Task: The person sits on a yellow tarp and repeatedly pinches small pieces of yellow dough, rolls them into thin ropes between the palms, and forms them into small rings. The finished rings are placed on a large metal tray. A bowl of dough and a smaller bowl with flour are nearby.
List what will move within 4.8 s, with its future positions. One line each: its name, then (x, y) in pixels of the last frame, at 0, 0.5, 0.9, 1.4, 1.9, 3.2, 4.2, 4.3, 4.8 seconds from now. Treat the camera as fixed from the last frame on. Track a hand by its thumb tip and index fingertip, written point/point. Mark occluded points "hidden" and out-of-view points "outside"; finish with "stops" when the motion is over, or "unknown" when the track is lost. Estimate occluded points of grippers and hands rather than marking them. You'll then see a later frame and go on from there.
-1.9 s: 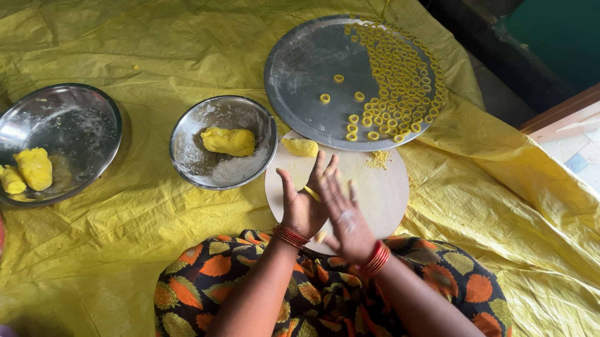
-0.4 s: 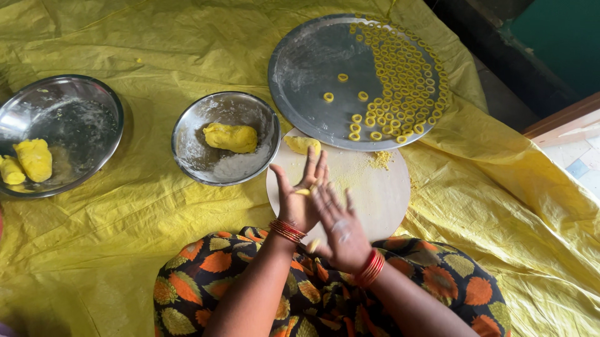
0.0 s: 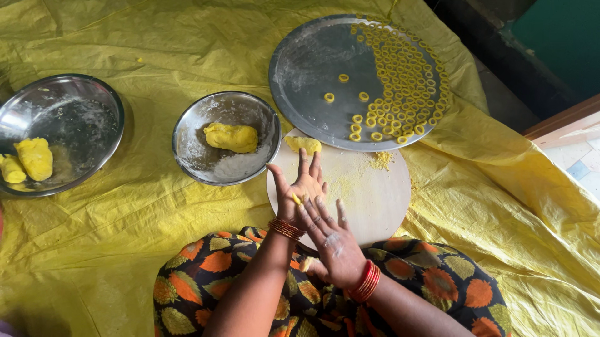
thin yellow dough rope: (298, 200) (313, 187) (307, 189) (294, 199) (293, 206) (342, 190) (311, 177) (310, 175) (315, 171)
left hand: (265, 167)/(308, 145) (263, 164)/(313, 140) (262, 169)/(307, 144) (263, 168)/(312, 144) (274, 165)/(308, 148) (335, 190)/(342, 192) (308, 163)/(318, 162) (307, 161)/(317, 160) (304, 162)/(319, 152)
right hand: (301, 262)/(306, 202) (320, 223)/(329, 175) (306, 235)/(320, 182) (313, 249)/(310, 196) (300, 263)/(309, 200) (346, 196)/(342, 180) (325, 195)/(331, 189) (323, 196)/(329, 193) (328, 215)/(325, 197)

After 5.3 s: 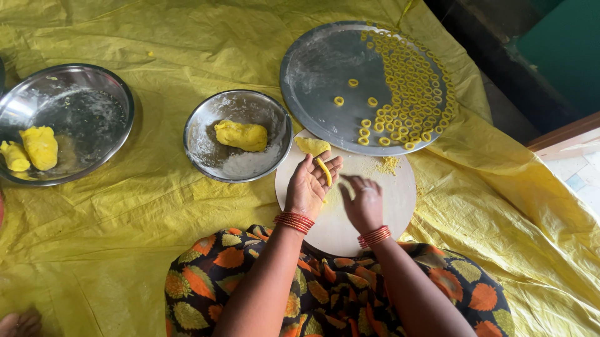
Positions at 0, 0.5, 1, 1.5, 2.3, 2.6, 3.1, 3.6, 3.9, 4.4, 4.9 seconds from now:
thin yellow dough rope: (325, 171) (340, 185) (331, 186) (321, 187) (315, 195) (319, 191) (308, 195) (310, 194) (313, 195) (314, 193) (316, 201)
left hand: (307, 155)/(329, 152) (313, 164)/(346, 161) (307, 167)/(344, 157) (285, 166)/(319, 153) (265, 160)/(314, 136) (279, 165)/(327, 142) (272, 164)/(317, 138) (276, 162)/(315, 137) (283, 166)/(320, 144) (285, 166)/(320, 146) (275, 162)/(316, 139)
right hand: (338, 184)/(341, 174) (350, 188)/(351, 180) (332, 219)/(345, 171) (319, 241)/(324, 190) (339, 237)/(339, 185) (321, 226)/(334, 174) (308, 244)/(322, 187) (310, 251)/(320, 190) (313, 246)/(320, 189) (316, 238)/(321, 186) (332, 215)/(333, 198)

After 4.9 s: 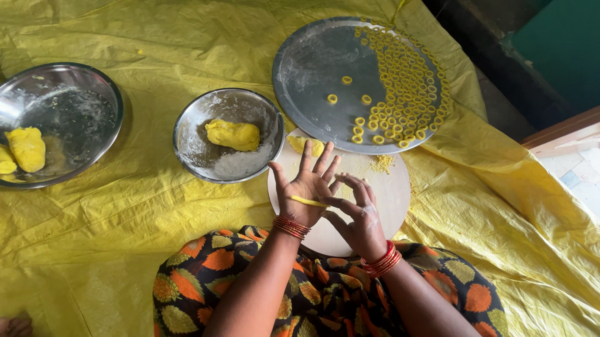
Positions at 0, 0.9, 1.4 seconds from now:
thin yellow dough rope: (309, 201) (359, 176) (353, 184)
left hand: (268, 162)/(309, 138) (337, 181)/(340, 174) (336, 178)/(337, 171)
right hand: (325, 215)/(326, 198) (377, 181)/(378, 173) (371, 183)/(370, 176)

